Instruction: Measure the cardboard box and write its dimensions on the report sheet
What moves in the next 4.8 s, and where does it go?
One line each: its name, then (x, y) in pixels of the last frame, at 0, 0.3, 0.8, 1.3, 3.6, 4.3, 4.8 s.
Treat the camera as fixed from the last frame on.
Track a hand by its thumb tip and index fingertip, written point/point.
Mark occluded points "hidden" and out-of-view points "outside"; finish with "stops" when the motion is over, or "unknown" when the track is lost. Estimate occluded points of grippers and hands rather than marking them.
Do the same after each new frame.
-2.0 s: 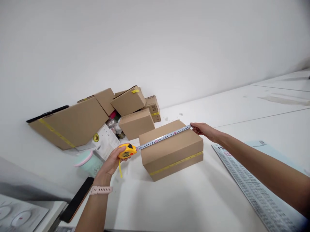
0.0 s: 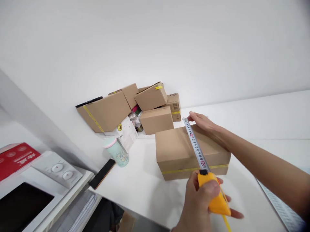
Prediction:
plain cardboard box with yellow tape stripe: (190, 152) (190, 152) (190, 152) (190, 152) (202, 149) (201, 152) (186, 148)
yellow tape measure: (213, 192) (216, 190) (219, 189) (221, 190) (229, 229) hidden hidden
left hand: (216, 187)/(216, 182) (214, 178)/(215, 178) (214, 174)/(218, 175) (217, 172)/(221, 176) (229, 214)/(227, 210) unknown
right hand: (188, 113)/(187, 121) (187, 118)/(182, 122) (184, 120)/(182, 128) (184, 121)/(183, 128) (214, 127)/(197, 124) (214, 130)/(203, 122) (237, 159)/(222, 151)

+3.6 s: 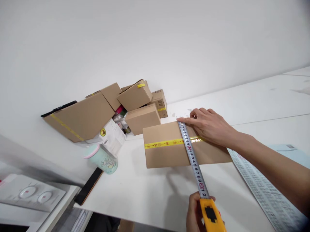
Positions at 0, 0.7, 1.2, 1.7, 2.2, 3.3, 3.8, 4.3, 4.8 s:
plain cardboard box with yellow tape stripe: (184, 144) (183, 147) (170, 144) stops
yellow tape measure: (212, 217) hidden hidden hidden outside (213, 180) stops
black and clear pen: hidden (288, 160) (288, 160) (288, 160) (288, 160) outside outside outside outside
right hand: (192, 121)/(178, 120) (192, 124)/(183, 117) (214, 150)/(201, 144) outside (274, 204)/(271, 208) (275, 146)/(263, 152) (267, 153)/(282, 163) (269, 155)/(286, 166) (267, 155)/(283, 166)

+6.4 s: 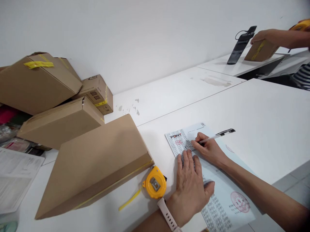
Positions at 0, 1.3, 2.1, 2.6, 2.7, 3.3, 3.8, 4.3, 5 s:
black and clear pen: (213, 137) (214, 137) (214, 137) (215, 136) (215, 137) (215, 136) (214, 136) (215, 136) (186, 156)
right hand: (191, 141)/(199, 146) (191, 141)/(199, 146) (192, 140)/(200, 145) (193, 140)/(201, 144) (193, 140)/(201, 144) (194, 140)/(201, 144) (194, 141)/(201, 145) (194, 139)/(201, 143) (203, 138)/(198, 125)

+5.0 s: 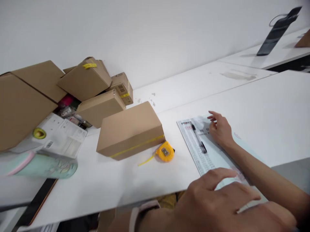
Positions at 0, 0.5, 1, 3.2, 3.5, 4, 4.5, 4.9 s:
yellow tape measure: (166, 152) (166, 152) (166, 152) (91, 135) (90, 135) (107, 190) (138, 162) (141, 166)
right hand: (211, 123)/(207, 111) (213, 125)/(210, 116) (211, 123)/(207, 115) (145, 108)/(152, 118) (146, 108)/(153, 117) (130, 97)/(138, 104) (124, 107)/(133, 109) (126, 108)/(135, 108)

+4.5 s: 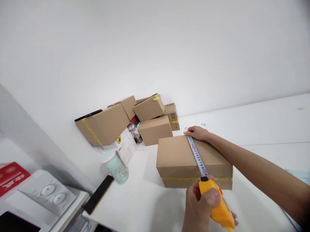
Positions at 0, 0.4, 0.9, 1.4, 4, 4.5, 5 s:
yellow tape measure: (216, 202) (222, 208) (218, 210) (156, 195) hidden hidden outside
left hand: (215, 193)/(214, 182) (223, 199)/(222, 186) (222, 211)/(215, 187) (156, 192)/(155, 178) unknown
right hand: (182, 133)/(191, 136) (184, 134)/(193, 136) (185, 125)/(191, 131) (236, 155)/(225, 149) (261, 175)/(242, 161) outside (309, 217)/(302, 226)

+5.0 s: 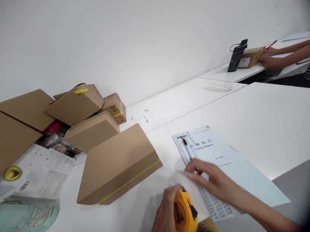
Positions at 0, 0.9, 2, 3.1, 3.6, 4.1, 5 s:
yellow tape measure: (185, 211) (165, 178) stops
black and clear pen: (187, 150) (223, 138) (216, 133) stops
left hand: (187, 228)/(177, 185) (219, 177)/(204, 154) (220, 170)/(202, 150) stops
right hand: (187, 169)/(187, 174) (202, 128)/(202, 136) (196, 137)/(204, 142) stops

